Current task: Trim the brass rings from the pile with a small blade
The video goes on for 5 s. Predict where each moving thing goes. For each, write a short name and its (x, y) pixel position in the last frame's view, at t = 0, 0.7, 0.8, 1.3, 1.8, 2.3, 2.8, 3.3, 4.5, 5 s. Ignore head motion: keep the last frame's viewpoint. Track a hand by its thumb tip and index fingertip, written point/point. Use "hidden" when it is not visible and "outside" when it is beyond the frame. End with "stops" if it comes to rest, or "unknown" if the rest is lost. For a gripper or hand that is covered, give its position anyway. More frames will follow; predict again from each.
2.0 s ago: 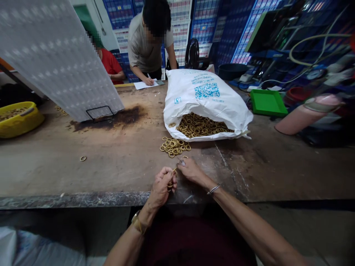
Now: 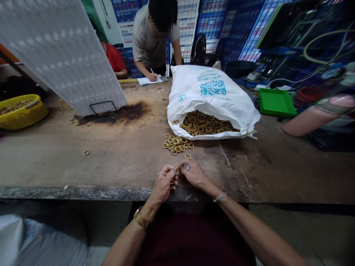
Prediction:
small trimming blade: (186, 166) (184, 166) (191, 160) (189, 156) (188, 165) (187, 162) (189, 163) (181, 173) (192, 157) (186, 165)
brass ring: (187, 157) (187, 157) (187, 157) (184, 162) (180, 167) (177, 169) (178, 169) (177, 170) hidden hidden
brass ring: hidden hidden hidden hidden hidden hidden hidden hidden (182, 159) (177, 167)
left hand: (176, 169)/(173, 172) (178, 172)/(175, 177) (177, 172)/(174, 176) (172, 170)/(172, 169) (179, 167)/(180, 170) (180, 170)/(181, 174) (176, 169)/(176, 174) (174, 170)/(175, 175) (176, 170)/(175, 166) (172, 166)/(170, 169)
right hand: (182, 169)/(181, 170) (187, 170)/(183, 170) (191, 164)/(188, 162) (188, 158)/(189, 154) (182, 167)/(183, 168) (180, 165)/(181, 168) (182, 166)/(183, 169) (181, 175)/(179, 177) (185, 158)/(185, 161) (181, 166)/(182, 169)

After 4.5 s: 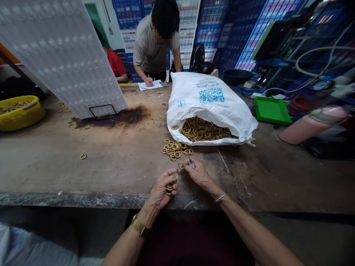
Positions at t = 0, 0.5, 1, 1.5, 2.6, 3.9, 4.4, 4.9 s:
small trimming blade: (191, 163) (186, 171) (187, 173) (187, 169) (180, 178) (194, 165) (196, 164) (191, 150)
brass ring: (181, 165) (176, 173) (179, 175) (176, 175) (175, 176) hidden hidden hidden
right hand: (185, 165)/(185, 167) (181, 173)/(182, 175) (184, 174)/(186, 178) (179, 171)/(179, 175) (182, 182)/(179, 181) (193, 168)/(193, 166) (195, 165)/(194, 165) (192, 153)/(190, 148)

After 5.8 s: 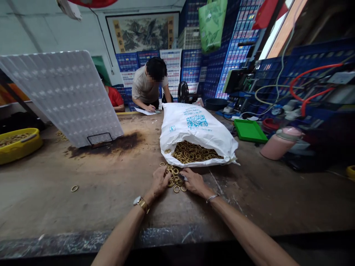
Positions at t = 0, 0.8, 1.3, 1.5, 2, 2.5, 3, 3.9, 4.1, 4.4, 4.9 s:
small trimming blade: (184, 177) (185, 165) (187, 157) (187, 155) (177, 165) (171, 183) (185, 157) (180, 161) (175, 166) (167, 177) (161, 183)
handful of brass rings: hidden hidden (182, 154) (180, 156) (172, 161) (164, 181) (170, 183) (173, 165) (167, 172) (161, 174) (160, 179)
left hand: (170, 174)/(170, 169) (170, 152)/(171, 153) (175, 154)/(172, 154) (175, 156)/(171, 155) (169, 161)/(168, 159) (155, 172)/(158, 175) (160, 176)/(158, 173) (160, 176)/(158, 170) (159, 175)/(159, 171) (156, 174)/(158, 173) (152, 177)/(155, 174)
right hand: (187, 182)/(179, 176) (201, 152)/(197, 149) (187, 157)/(181, 148) (183, 159)/(180, 151) (179, 168)/(171, 157) (177, 185)/(165, 174) (187, 160)/(180, 153) (179, 167)/(171, 160) (175, 171)/(167, 162) (174, 180)/(163, 167) (169, 183)/(160, 177)

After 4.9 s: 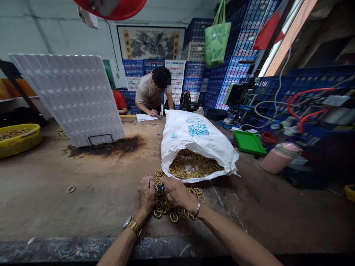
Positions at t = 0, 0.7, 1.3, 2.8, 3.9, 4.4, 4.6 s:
small trimming blade: (161, 189) (173, 180) (176, 174) hidden (209, 174) (196, 210) (195, 208)
handful of brass rings: (159, 185) (171, 193) stops
left hand: (152, 182)/(155, 179) (162, 175)/(163, 173) (167, 177)/(165, 181) (167, 154)/(165, 151) (161, 162)/(157, 158) (168, 233)/(166, 227) (178, 237)/(177, 231)
right hand: (169, 190)/(160, 183) (170, 183)/(166, 180) (168, 179)/(168, 176) (201, 161)/(203, 159) (207, 176)/(209, 164) (193, 212)/(195, 209) (193, 210)/(194, 207)

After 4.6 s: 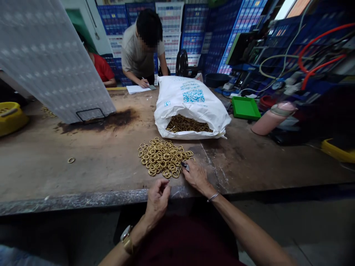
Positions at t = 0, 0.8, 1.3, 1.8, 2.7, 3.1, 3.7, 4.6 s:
small trimming blade: (185, 166) (181, 171) (181, 167) (181, 169) (175, 179) (189, 166) (185, 165) (180, 168)
brass ring: hidden (173, 172) (172, 173) (170, 174) (170, 176) (176, 178) (166, 184) hidden
left hand: (169, 186)/(168, 182) (174, 172)/(173, 175) (171, 174)/(171, 175) (171, 176)/(171, 180) (170, 175)/(170, 180) (173, 180)/(175, 187) (169, 172)/(169, 180) (169, 173)/(170, 175)
right hand: (184, 168)/(185, 166) (174, 171)/(175, 172) (172, 169)/(173, 173) (173, 170)/(173, 174) (177, 181)/(174, 182) (185, 168)/(184, 168) (185, 169)/(184, 167) (172, 168)/(174, 174)

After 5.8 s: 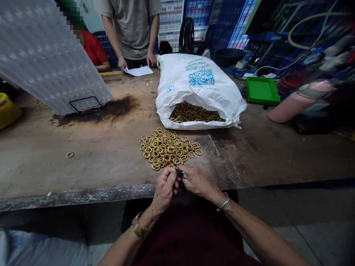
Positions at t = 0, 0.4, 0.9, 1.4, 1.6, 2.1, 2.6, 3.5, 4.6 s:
small trimming blade: (181, 174) (188, 165) (201, 157) (194, 162) (195, 161) (188, 164) (188, 165) (182, 174) (202, 150)
brass ring: hidden hidden (166, 184) hidden hidden hidden hidden hidden (174, 188)
brass ring: (175, 171) (179, 175) (167, 176) hidden hidden hidden hidden hidden hidden
brass ring: hidden hidden (194, 165) (189, 167) (188, 168) (181, 173) (179, 171) (177, 174) hidden
left hand: (175, 171)/(176, 176) (176, 175)/(177, 181) (168, 172)/(170, 171) (181, 171)/(180, 173) (182, 173)/(184, 168) (181, 176)/(181, 170) (181, 173)/(180, 175) stops
right hand: (184, 177)/(182, 179) (188, 168)/(187, 171) (197, 160)/(197, 157) (193, 166)/(193, 164) (189, 167)/(190, 168) (181, 171)/(182, 171) (180, 167)/(182, 170) (185, 177)/(185, 179) (201, 153)/(201, 152)

